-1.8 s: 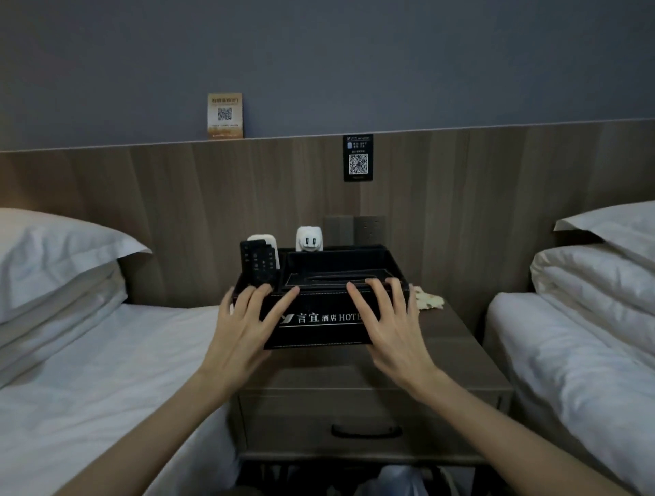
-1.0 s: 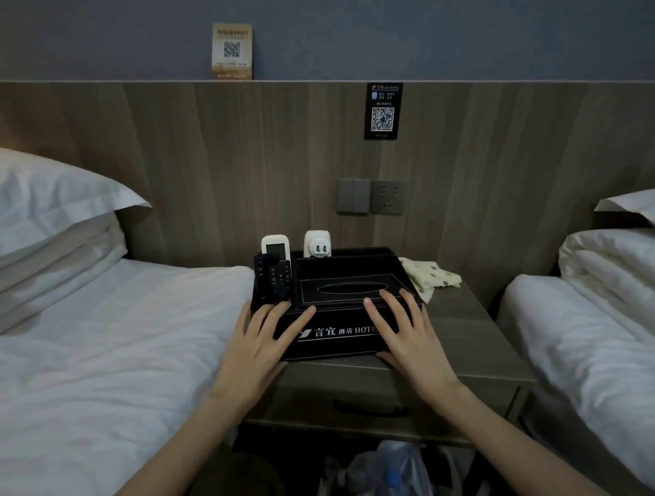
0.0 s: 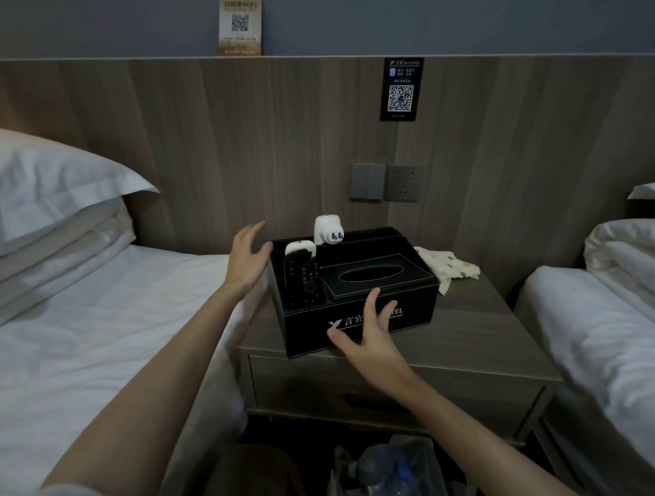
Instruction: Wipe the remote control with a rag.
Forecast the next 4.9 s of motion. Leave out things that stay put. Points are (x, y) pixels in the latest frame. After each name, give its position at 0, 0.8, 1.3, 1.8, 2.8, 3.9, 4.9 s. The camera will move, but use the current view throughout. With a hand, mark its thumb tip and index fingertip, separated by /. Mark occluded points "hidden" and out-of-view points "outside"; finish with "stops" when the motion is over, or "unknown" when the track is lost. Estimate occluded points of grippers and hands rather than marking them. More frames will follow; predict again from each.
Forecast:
black leather tissue box organizer: (351, 291) (307, 268) (301, 254) (296, 256) stops
black remote control: (299, 276) (320, 255) (324, 244) (320, 239) (368, 201) (389, 279) (404, 312)
white air conditioner remote: (301, 248) (306, 248) (308, 234) stops
cream spotted rag: (446, 267) (446, 267) (446, 267) (446, 267) (446, 267) (443, 272) (429, 305)
left hand: (270, 243)/(265, 223) (270, 246)/(250, 233) (287, 255)/(247, 225) (286, 262)/(244, 239) (342, 248)/(312, 209) (397, 291)/(391, 267) (404, 313)/(411, 293)
right hand: (328, 327)/(376, 285) (336, 260)/(357, 244) (334, 245)/(343, 234) (320, 240)/(322, 222) (376, 161)/(375, 169) (414, 267)/(419, 256) (424, 280)/(422, 261)

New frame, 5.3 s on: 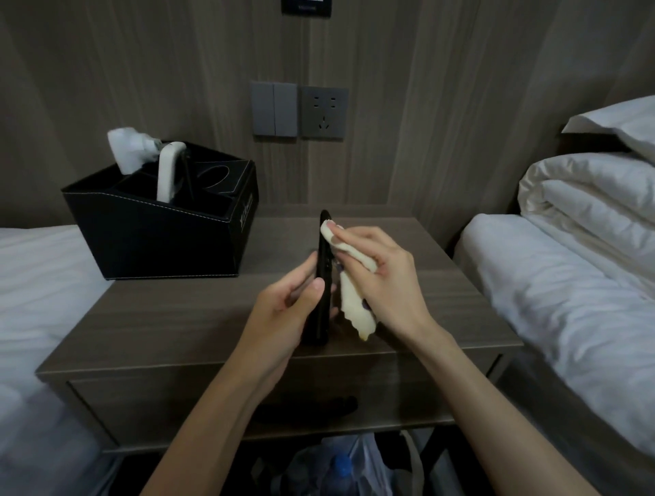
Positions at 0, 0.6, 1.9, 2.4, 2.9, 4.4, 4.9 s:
black remote control: (320, 277) (292, 253) (319, 259) (288, 246) (354, 256) (353, 266) (324, 252)
cream spotted rag: (353, 283) (343, 317) (359, 302) (373, 332) (386, 287) (383, 248) (343, 282)
left hand: (323, 281)/(326, 245) (294, 259)/(288, 229) (317, 264)/(317, 237) (281, 252)/(278, 225) (353, 284)/(351, 235) (343, 281)/(357, 251) (315, 260)/(326, 233)
right hand: (340, 251)/(333, 221) (318, 281)/(301, 256) (345, 272)/(324, 245) (344, 305)/(325, 297) (368, 240)/(369, 231) (389, 220)/(385, 198) (345, 259)/(329, 237)

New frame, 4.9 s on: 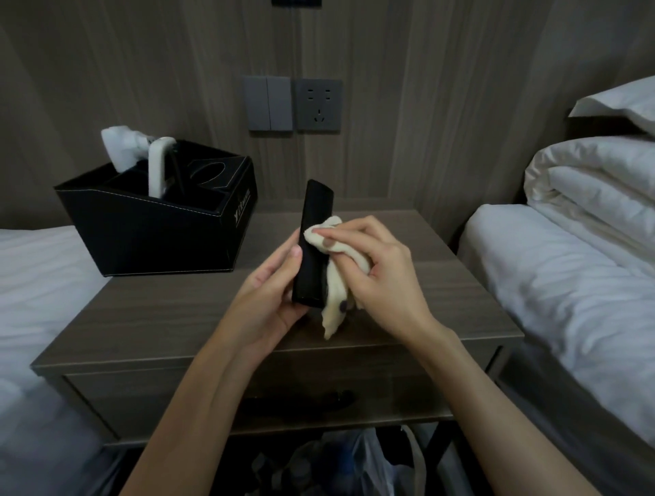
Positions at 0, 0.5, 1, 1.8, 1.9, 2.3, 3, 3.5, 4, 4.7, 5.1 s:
black remote control: (313, 243) (280, 230) (345, 261) (273, 227) (272, 225) (274, 228) (314, 177) (305, 221) (292, 226) (300, 230) (300, 230)
white air conditioner remote: (158, 169) (158, 169) (158, 169) (158, 169) (158, 169) (158, 169) (158, 169) (158, 169) (158, 169) (156, 167) (167, 70)
cream spotted rag: (336, 274) (355, 319) (368, 245) (350, 311) (358, 283) (355, 254) (370, 268) stops
left hand: (303, 251)/(315, 224) (278, 240)/(279, 213) (339, 278)/(347, 246) (273, 243)/(266, 213) (272, 242)/(266, 213) (274, 251)/(271, 218) (276, 271)/(279, 255) (265, 282)/(269, 263) (269, 292)/(270, 270) (270, 295)/(273, 291) (281, 291)/(280, 270)
right hand: (335, 250)/(318, 228) (330, 296)/(312, 281) (374, 213)/(367, 188) (329, 288)/(311, 277) (350, 257)/(331, 239) (346, 241)/(336, 233) (318, 192)/(322, 177) (308, 220)/(303, 216) (292, 204)/(285, 193) (144, 163)/(159, 142) (175, 31)/outside

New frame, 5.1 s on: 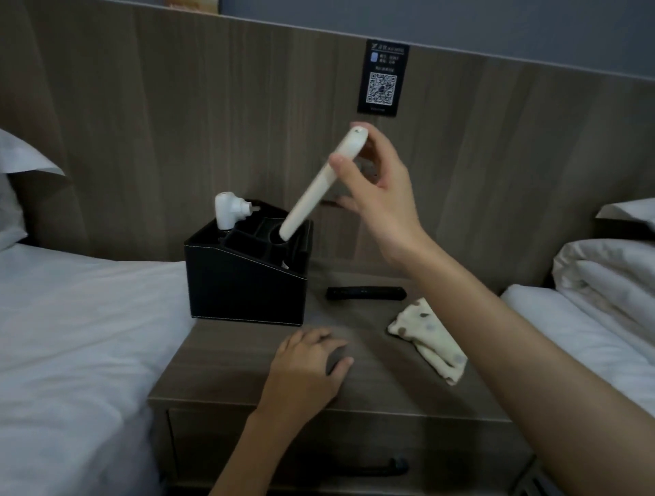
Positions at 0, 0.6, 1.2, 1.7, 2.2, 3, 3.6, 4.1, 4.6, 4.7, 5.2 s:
white air conditioner remote: (322, 184) (434, 346) (380, 333) (381, 331) (411, 341) (358, 300) (404, 324) (388, 321) (351, 305) (347, 299) (413, 344)
cream spotted rag: (429, 336) (429, 336) (429, 336) (435, 323) (438, 306) (379, 351) (442, 309) (406, 325) (387, 373) (388, 377) (447, 307)
left hand: (352, 352)/(346, 331) (416, 443)/(398, 354) (382, 352)/(377, 308) (378, 335)/(380, 306) (407, 349)/(408, 308) (354, 309)/(349, 273) (402, 338)/(402, 296) (388, 328)/(388, 292) (349, 313)/(339, 273) (344, 311)/(333, 271) (411, 351)/(414, 312)
right hand: (333, 160)/(344, 131) (450, 287)/(444, 275) (432, 287)/(429, 278) (433, 325)/(429, 309) (436, 301)/(437, 284) (373, 355)/(363, 337) (448, 296)/(442, 271) (395, 321)/(393, 290) (370, 376)/(355, 359) (373, 380)/(359, 365) (446, 298)/(445, 267)

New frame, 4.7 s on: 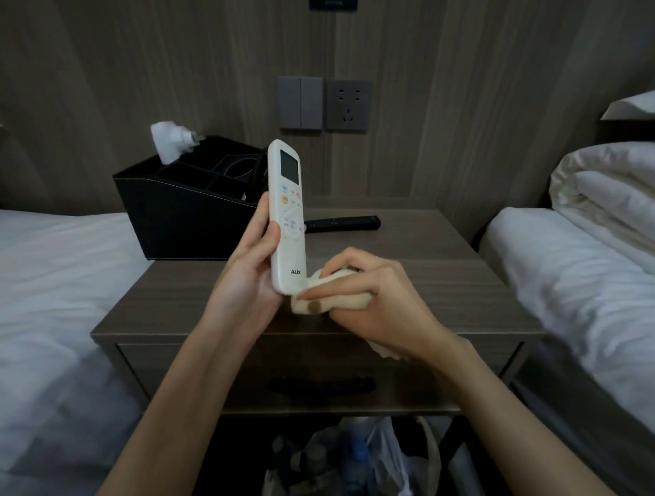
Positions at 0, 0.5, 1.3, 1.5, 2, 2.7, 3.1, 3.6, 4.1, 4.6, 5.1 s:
white air conditioner remote: (288, 218) (362, 260) (293, 216) (317, 216) (368, 241) (330, 235) (327, 239) (348, 251) (302, 226) (317, 228) (342, 243)
cream spotted rag: (338, 297) (406, 219) (371, 271) (383, 260) (383, 260) (377, 260) (388, 225) (388, 227) (352, 278) (387, 245) (378, 240)
left hand: (281, 229)/(276, 191) (357, 266)/(367, 226) (289, 222)/(280, 187) (320, 236)/(309, 191) (348, 242)/(349, 221) (327, 261)/(326, 219) (331, 262)/(315, 208) (352, 276)/(345, 224) (307, 246)/(295, 208) (322, 254)/(306, 210) (348, 264)/(340, 225)
right hand: (321, 300)/(303, 286) (403, 209)/(401, 173) (355, 268)/(340, 248) (363, 240)/(372, 204) (380, 218)/(393, 201) (365, 255)/(362, 230) (378, 216)/(374, 194) (379, 206)/(376, 175) (331, 267)/(318, 244) (378, 232)/(366, 207) (370, 221)/(359, 190)

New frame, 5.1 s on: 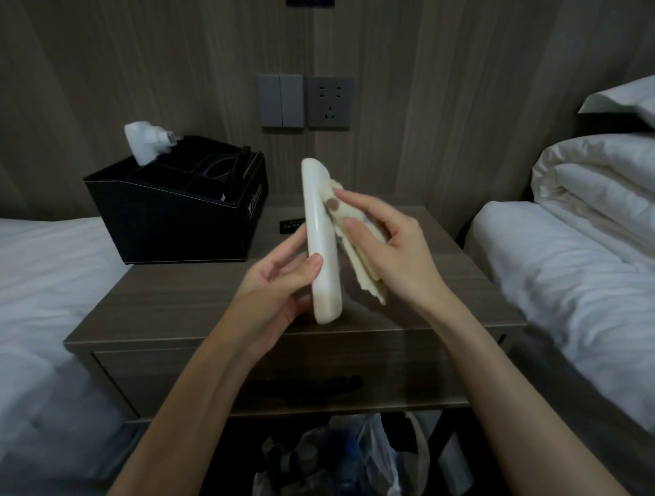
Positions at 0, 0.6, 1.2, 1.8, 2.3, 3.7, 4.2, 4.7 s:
white air conditioner remote: (321, 241) (274, 222) (303, 235) (317, 249) (283, 230) (331, 265) (271, 240) (268, 229)
cream spotted rag: (357, 237) (343, 289) (346, 253) (367, 227) (333, 282) (367, 231) (340, 283) (380, 248)
left hand: (327, 263)/(320, 223) (280, 237)/(268, 204) (320, 263)/(280, 209) (333, 281)/(311, 219) (288, 251)/(273, 208) (332, 263)/(327, 228) (273, 236)/(265, 209) (267, 228)/(259, 200)
right hand: (349, 218)/(337, 187) (328, 291)/(307, 267) (341, 235)/(332, 202) (362, 210)/(356, 178) (323, 267)/(303, 245) (354, 219)/(347, 188) (324, 283)/(307, 263) (369, 249)/(358, 220)

